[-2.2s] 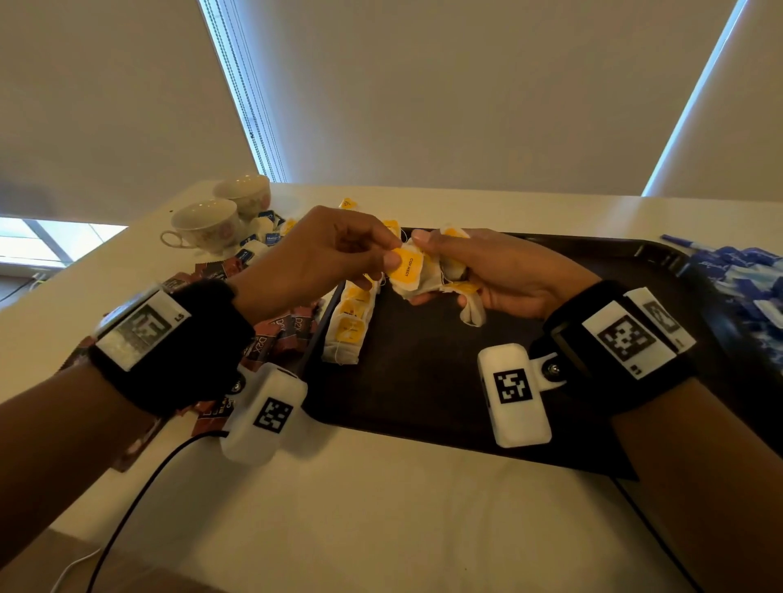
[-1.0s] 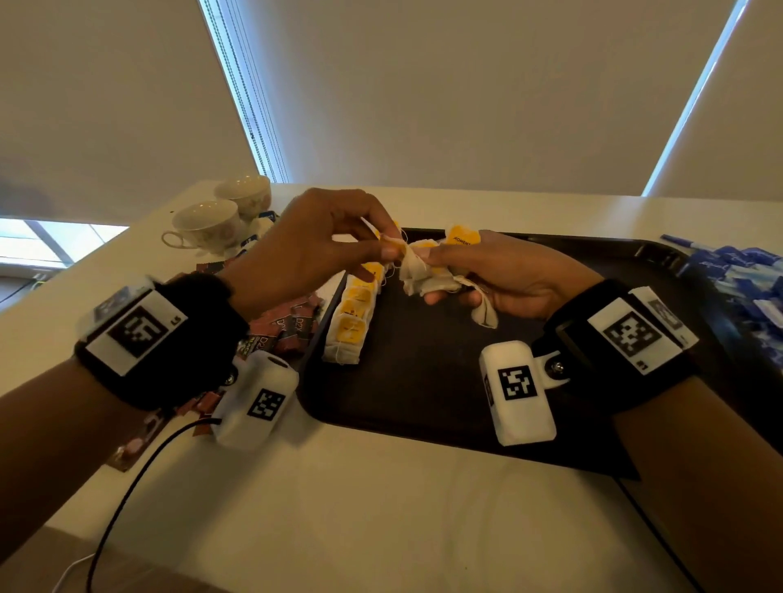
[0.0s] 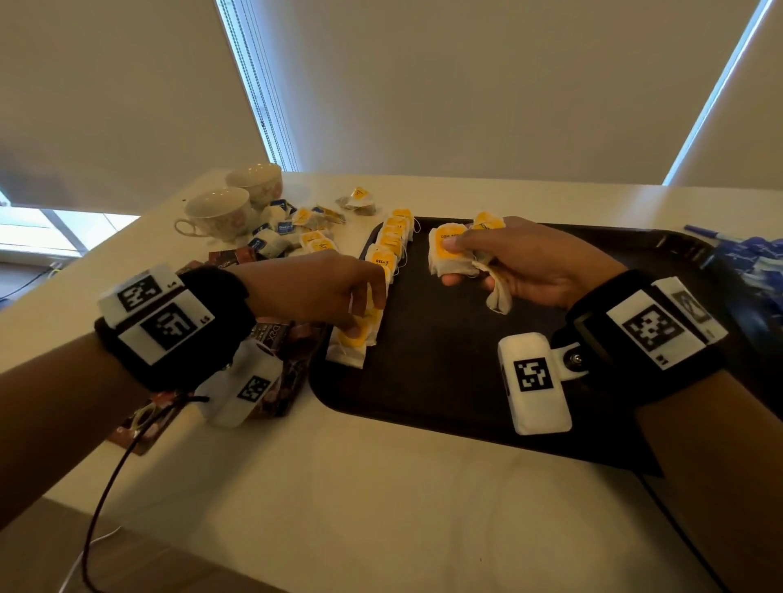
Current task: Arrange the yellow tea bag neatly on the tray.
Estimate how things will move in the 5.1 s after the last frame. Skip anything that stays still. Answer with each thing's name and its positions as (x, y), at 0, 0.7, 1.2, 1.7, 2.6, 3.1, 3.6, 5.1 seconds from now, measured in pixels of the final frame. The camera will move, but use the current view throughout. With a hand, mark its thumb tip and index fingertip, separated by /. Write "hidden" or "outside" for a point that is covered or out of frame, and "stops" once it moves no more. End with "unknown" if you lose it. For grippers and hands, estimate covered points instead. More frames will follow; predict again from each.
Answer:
yellow-tag tea bag: (448, 247) (432, 264) (429, 273) (431, 274) (346, 348) (346, 359) (347, 351) hidden
yellow-tag tea bag: hidden hidden hidden hidden (431, 268) (429, 272) (422, 277) (346, 363)
yellow-tag tea bag: (499, 295) (491, 306) (495, 308) (504, 305) (506, 311) (503, 312) (500, 319) (487, 351)
yellow-tag tea bag: (487, 224) (471, 236) (468, 235) (478, 233) (475, 235) (471, 237) (467, 242) (472, 252)
left hand: (367, 327)/(384, 306) (365, 331)/(378, 320) (428, 269)/(421, 250) (422, 262)/(431, 243) (360, 334)/(371, 322) (342, 357)/(361, 349) (384, 312)/(387, 302) (358, 359)/(364, 325)
right hand: (444, 237)/(438, 238) (441, 266)/(430, 251) (430, 252)/(417, 264) (438, 249)/(433, 255) (433, 246)/(428, 254) (431, 252)/(428, 256) (422, 257)/(420, 264) (431, 243)/(443, 273)

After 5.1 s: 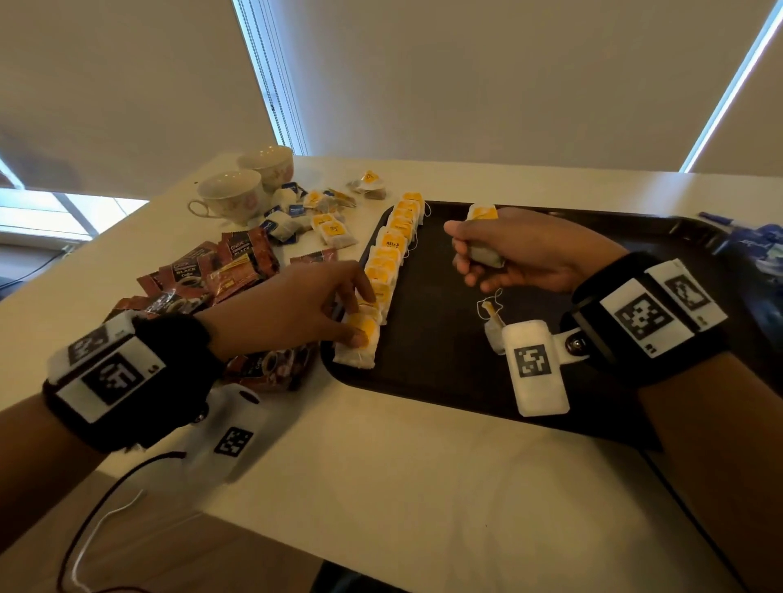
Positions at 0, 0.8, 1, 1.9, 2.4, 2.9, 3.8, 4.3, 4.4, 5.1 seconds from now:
yellow-tag tea bag: (494, 330) (494, 330) (497, 336) (455, 223) (430, 192) (437, 209) (434, 204) stops
yellow-tag tea bag: (485, 232) (543, 187) (557, 180) (542, 211) (519, 233) (515, 243) (477, 195) (448, 208) (442, 218) (429, 213)
left hand: (369, 337)/(376, 304) (493, 323)/(513, 291) (492, 320)/(505, 317) (467, 179)/(470, 200) (434, 182)/(431, 179) (441, 206)/(445, 197) (466, 199)/(462, 195) (338, 50)/(341, 52) (318, 57)/(321, 61) (258, 61)/(265, 70)
right hand: (443, 223)/(455, 253) (501, 178)/(483, 204) (515, 168)/(499, 193) (504, 193)/(472, 223) (480, 231)/(479, 257) (490, 253)/(478, 232) (463, 213)/(452, 207) (452, 206)/(457, 201) (448, 222)/(453, 218) (426, 192)/(442, 187)

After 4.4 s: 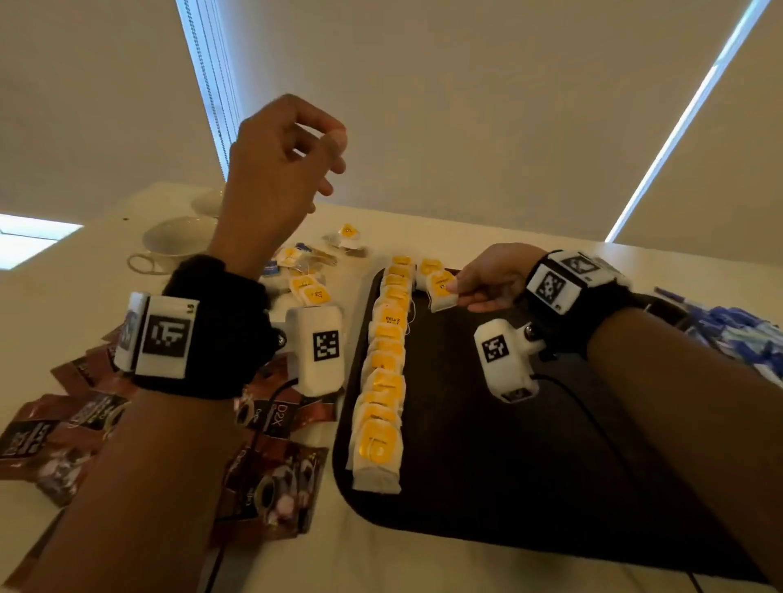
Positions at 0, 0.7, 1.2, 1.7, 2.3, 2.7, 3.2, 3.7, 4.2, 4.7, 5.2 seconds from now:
bunch of yellow-tag tea bags: (311, 291) (311, 291) (313, 295) (313, 285) (291, 202) (216, 191) (230, 233) (236, 217) (216, 227) (244, 211) (218, 188)
left hand: (339, 125)/(337, 127) (259, 117)/(264, 127) (194, 133)/(201, 132) (203, 137)/(210, 139) (302, 211)/(306, 205) (226, 186)/(231, 189) (220, 221)/(242, 214) (250, 208)/(253, 230) (229, 236)/(225, 203) (233, 160)/(260, 193) (214, 179)/(228, 192)
right hand: (447, 294)/(453, 291) (423, 261)/(443, 259) (312, 285)/(315, 262) (304, 291)/(322, 260) (280, 171)/(290, 189) (299, 288)/(314, 262) (305, 272)/(311, 260) (256, 230)/(249, 211) (294, 289)/(283, 284) (250, 203)/(234, 191) (306, 256)/(328, 218)

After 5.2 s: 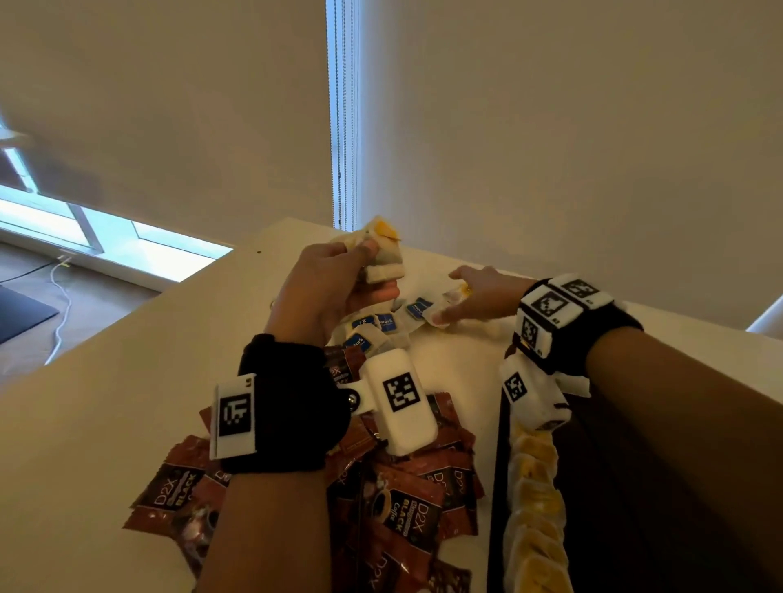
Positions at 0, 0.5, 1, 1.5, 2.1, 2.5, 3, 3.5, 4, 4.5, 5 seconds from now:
bunch of yellow-tag tea bags: (380, 249) (376, 248) (421, 275) (589, 328) (660, 347) (725, 313) (658, 329) (605, 281) (585, 294) (593, 304) (679, 353)
yellow-tag tea bag: hidden hidden (514, 271) (760, 348) outside outside (759, 397) (695, 405) (586, 385) (616, 405) (616, 405)
yellow-tag tea bag: hidden hidden hidden outside outside outside outside (743, 419) (626, 392) (660, 382) (733, 411)
yellow-tag tea bag marked TEA: hidden hidden (523, 305) (759, 410) outside outside (776, 418) (724, 423) (692, 405) (665, 390) (724, 426)
left hand: (376, 239)/(386, 253) (371, 237)/(383, 247) (426, 269)/(427, 244) (596, 310)/(607, 332) (688, 352)/(723, 304) (756, 351)/(765, 321) (700, 354)/(683, 344) (650, 295)/(602, 286) (600, 275)/(600, 295) (585, 290)/(621, 322) (751, 424)/(691, 374)
right hand: (432, 316)/(452, 275) (458, 325)/(446, 318) (491, 291)/(477, 280) (698, 361)/(688, 300) (744, 339)/(706, 326) (738, 341)/(723, 343) (715, 360)/(699, 353) (667, 375)/(667, 376) (576, 377)/(594, 383) (623, 325)/(610, 359) (734, 296)/(634, 363)

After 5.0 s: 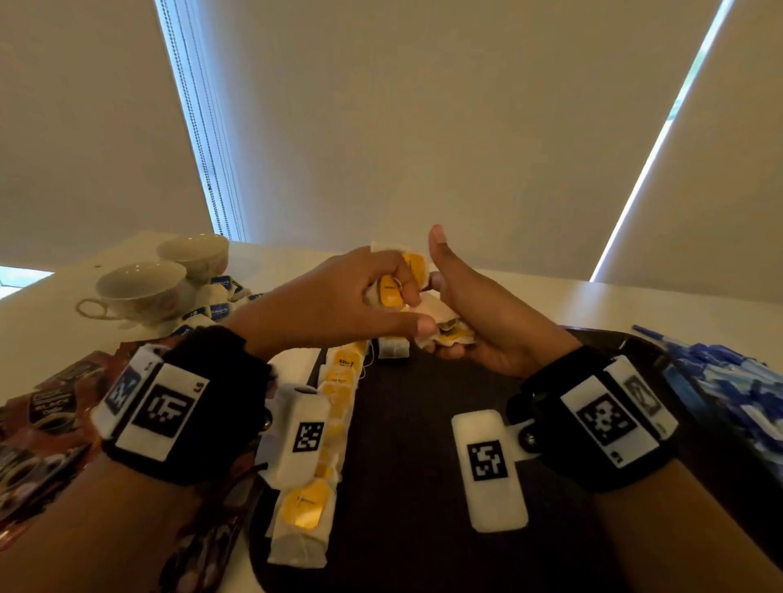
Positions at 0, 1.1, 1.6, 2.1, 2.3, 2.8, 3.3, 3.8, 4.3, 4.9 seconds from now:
bunch of yellow-tag tea bags: (399, 276) (374, 259) (350, 242) (344, 239) (343, 239) (364, 253) (385, 283) (369, 258) (349, 234) (345, 235)
yellow-tag tea bag: (431, 313) (403, 312) (384, 359) (384, 352) stops
yellow-tag tea bag marked TEA: (454, 334) (470, 334) (442, 366) (432, 357) (437, 341) (409, 319) (416, 312) (401, 291) (396, 365) (379, 364)
left hand: (442, 320)/(424, 296) (398, 281)/(391, 281) (340, 231)/(371, 251) (333, 225)/(367, 246) (335, 224)/(366, 247) (365, 254)/(384, 275) (427, 319)/(417, 313) (390, 270)/(385, 284) (340, 224)/(372, 242) (336, 223)/(368, 241)
right hand: (433, 224)/(393, 298) (408, 306)/(408, 303) (394, 353)/(398, 355) (396, 351)/(410, 357) (394, 316)/(411, 326) (399, 316)/(389, 270) (416, 319)/(414, 235) (410, 293)/(413, 291) (410, 366)/(410, 363) (392, 367)/(398, 364)

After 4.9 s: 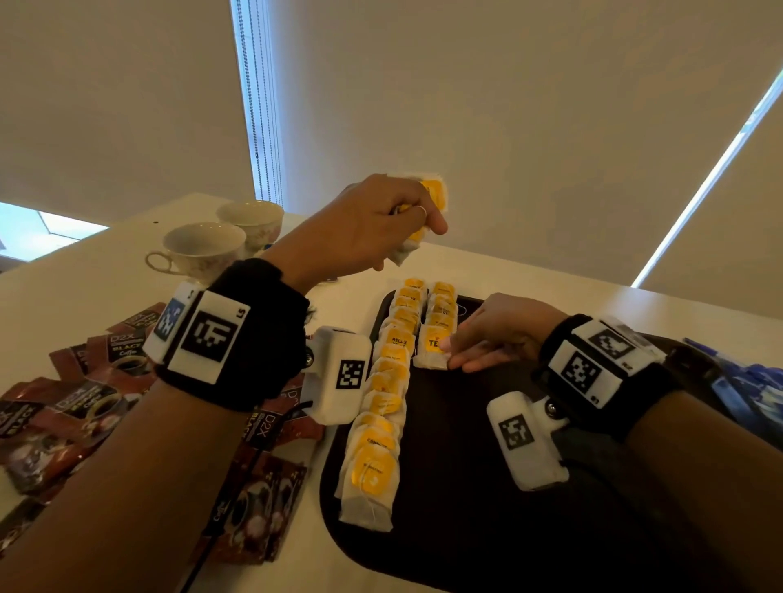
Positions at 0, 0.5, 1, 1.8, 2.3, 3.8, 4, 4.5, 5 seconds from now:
bunch of yellow-tag tea bags: (422, 214) (423, 215) (455, 250) (448, 252) (407, 211) (421, 230) (424, 234) (438, 228) (423, 224)
yellow-tag tea bag: hidden hidden (452, 265) (545, 206) (465, 365) (439, 356) stops
yellow-tag tea bag: hidden hidden hidden hidden hidden (420, 239) (422, 245) (442, 255) (479, 247)
left hand: (415, 201)/(444, 222) (420, 199)/(449, 225) (471, 250)/(489, 216) (457, 254)/(482, 214) (415, 209)/(430, 167) (438, 236)/(447, 210) (440, 248)/(450, 219) (447, 274)/(455, 238) (438, 264)/(444, 229)
right hand: (444, 351)/(448, 349) (452, 324)/(458, 321) (466, 250)/(477, 229) (566, 201)/(553, 197) (470, 348)/(466, 347) (420, 243)/(440, 218) (423, 249)/(437, 224) (453, 240)/(450, 237) (492, 225)/(492, 206)

